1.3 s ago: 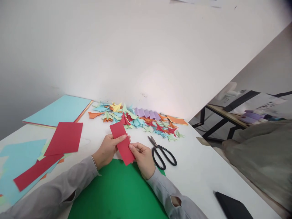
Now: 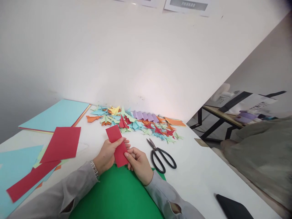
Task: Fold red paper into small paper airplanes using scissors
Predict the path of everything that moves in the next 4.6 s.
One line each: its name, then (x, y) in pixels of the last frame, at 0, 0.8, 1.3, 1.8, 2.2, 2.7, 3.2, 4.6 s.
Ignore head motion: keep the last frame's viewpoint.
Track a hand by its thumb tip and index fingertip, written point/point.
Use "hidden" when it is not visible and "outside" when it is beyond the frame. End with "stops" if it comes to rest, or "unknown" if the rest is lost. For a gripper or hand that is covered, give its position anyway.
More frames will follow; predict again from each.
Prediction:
small folded red paper: (118, 146) (126, 163) (125, 157) (128, 156) (129, 157) (128, 172) (133, 154) (129, 143)
left hand: (125, 138)/(125, 140) (134, 149)/(137, 159) (127, 139)/(138, 157) (132, 151)/(130, 151) (132, 152)/(128, 152) (131, 147)/(130, 153) (124, 139)/(122, 149) (131, 150)/(128, 148)
right hand: (125, 151)/(126, 156) (135, 144)/(134, 147) (139, 141)/(137, 144) (146, 138)/(136, 145) (137, 143)/(136, 150) (134, 145)/(133, 151) (134, 145)/(136, 151) (129, 149)/(133, 149)

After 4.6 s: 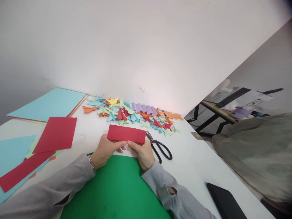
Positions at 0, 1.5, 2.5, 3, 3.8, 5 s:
small folded red paper: (127, 134) (127, 134) (129, 129) (127, 128) (130, 146) (131, 137)
left hand: (129, 142)/(126, 140) (125, 139)/(117, 144) (115, 131)/(115, 130) (112, 127)/(111, 127) (126, 142)/(124, 144) (127, 141)/(126, 148)
right hand: (127, 141)/(130, 141) (127, 140)/(129, 143) (142, 130)/(139, 136) (136, 136)/(136, 140) (131, 139)/(130, 140) (129, 141)/(128, 137)

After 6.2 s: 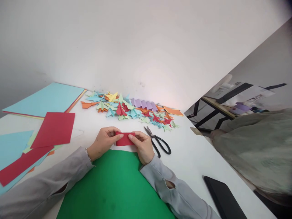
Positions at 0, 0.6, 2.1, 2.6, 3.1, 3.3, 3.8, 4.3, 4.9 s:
small folded red paper: (125, 139) (125, 138) (124, 156) (124, 142) (125, 140) (125, 140) (123, 147) (122, 148) (123, 150)
left hand: (126, 136)/(122, 135) (125, 135)/(122, 133) (133, 155)/(124, 146) (122, 135)/(118, 133) (127, 142)/(125, 130) (128, 140)/(126, 130) (121, 129)/(118, 124) (114, 129)/(118, 128) (117, 130)/(114, 134)
right hand: (129, 135)/(130, 134) (130, 135)/(130, 134) (132, 130)/(138, 143) (128, 135)/(129, 134) (132, 131)/(133, 134) (133, 131)/(133, 133) (127, 135)/(127, 135) (128, 133)/(129, 136) (128, 136)/(124, 133)

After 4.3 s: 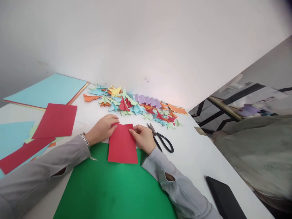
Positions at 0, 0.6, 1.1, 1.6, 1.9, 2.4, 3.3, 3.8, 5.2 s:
left hand: (117, 124)/(120, 123) (119, 125)/(116, 129) (118, 125)/(116, 130) (118, 125)/(117, 129) (119, 125)/(117, 130) (120, 125)/(117, 129) (119, 125)/(118, 128) (119, 125)/(120, 127) (119, 125)/(123, 127)
right hand: (130, 129)/(131, 132) (130, 132)/(126, 128) (131, 132)/(126, 129) (130, 134)/(123, 132) (130, 134)/(123, 132) stops

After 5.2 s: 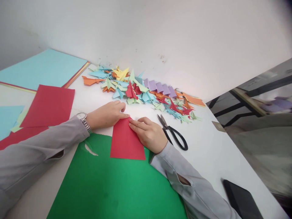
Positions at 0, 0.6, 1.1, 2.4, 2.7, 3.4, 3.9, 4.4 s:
left hand: (123, 115)/(128, 117) (122, 114)/(124, 116) (122, 114)/(125, 117) (125, 126)/(129, 128) (125, 126)/(128, 130) (125, 127)/(128, 131) (126, 127)/(124, 131) unknown
right hand: (134, 128)/(127, 124) (134, 129)/(126, 125) (135, 128)/(126, 125) (135, 128)/(126, 124) (135, 129)/(126, 124) (139, 134)/(129, 127) (130, 130)/(127, 123) (133, 141)/(134, 130)

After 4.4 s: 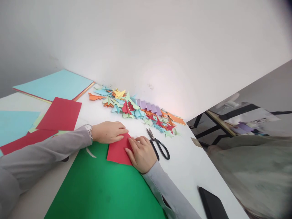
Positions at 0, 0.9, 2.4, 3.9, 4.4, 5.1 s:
right hand: (127, 148)/(128, 139) (131, 146)/(129, 140) (131, 143)/(128, 140) (128, 132)/(124, 128) stops

